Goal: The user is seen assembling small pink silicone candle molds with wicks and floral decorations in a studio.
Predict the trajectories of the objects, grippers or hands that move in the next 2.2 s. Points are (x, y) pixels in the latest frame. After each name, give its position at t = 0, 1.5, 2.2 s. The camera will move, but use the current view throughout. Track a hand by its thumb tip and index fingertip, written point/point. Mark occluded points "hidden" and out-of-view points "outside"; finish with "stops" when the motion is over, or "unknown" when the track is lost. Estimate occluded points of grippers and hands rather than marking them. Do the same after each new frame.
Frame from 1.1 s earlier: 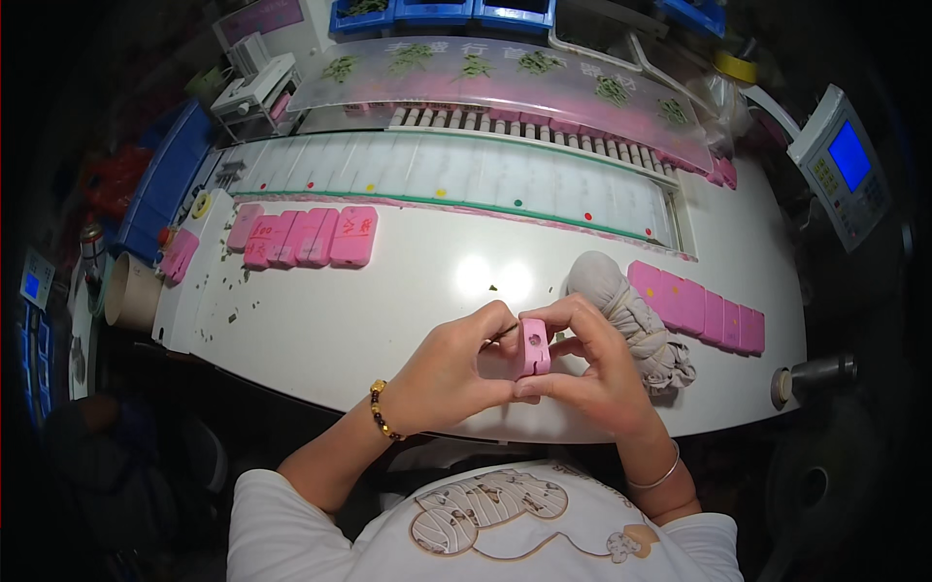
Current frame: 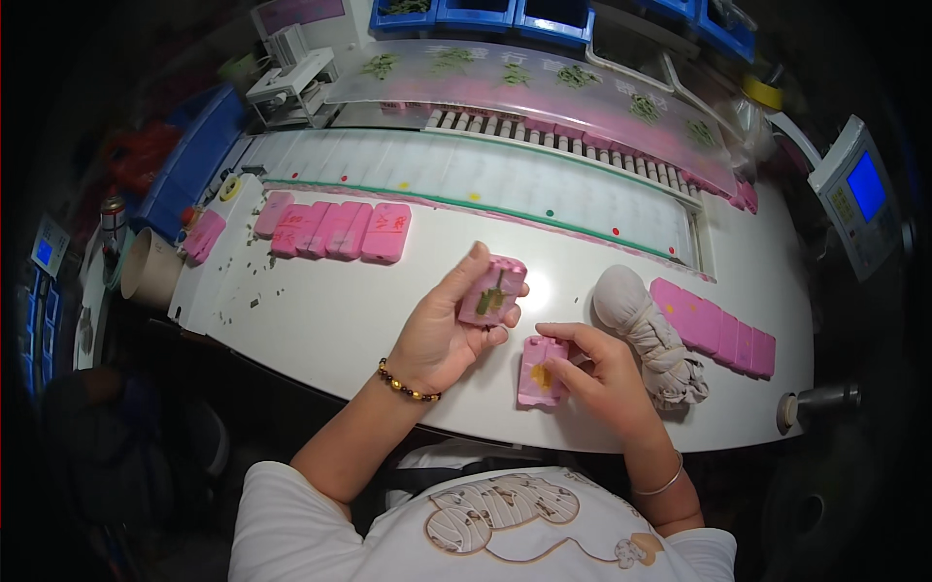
pink silicone mold half: (492, 291) (532, 332) (512, 300)
small green wax casting: (492, 297) (533, 333) (578, 304)
left hand: (465, 241)/(508, 263) (528, 292)/(538, 300) (495, 249)/(516, 274)
right hand: (548, 366)/(539, 333) (546, 317)/(545, 295) (600, 285)/(606, 277)

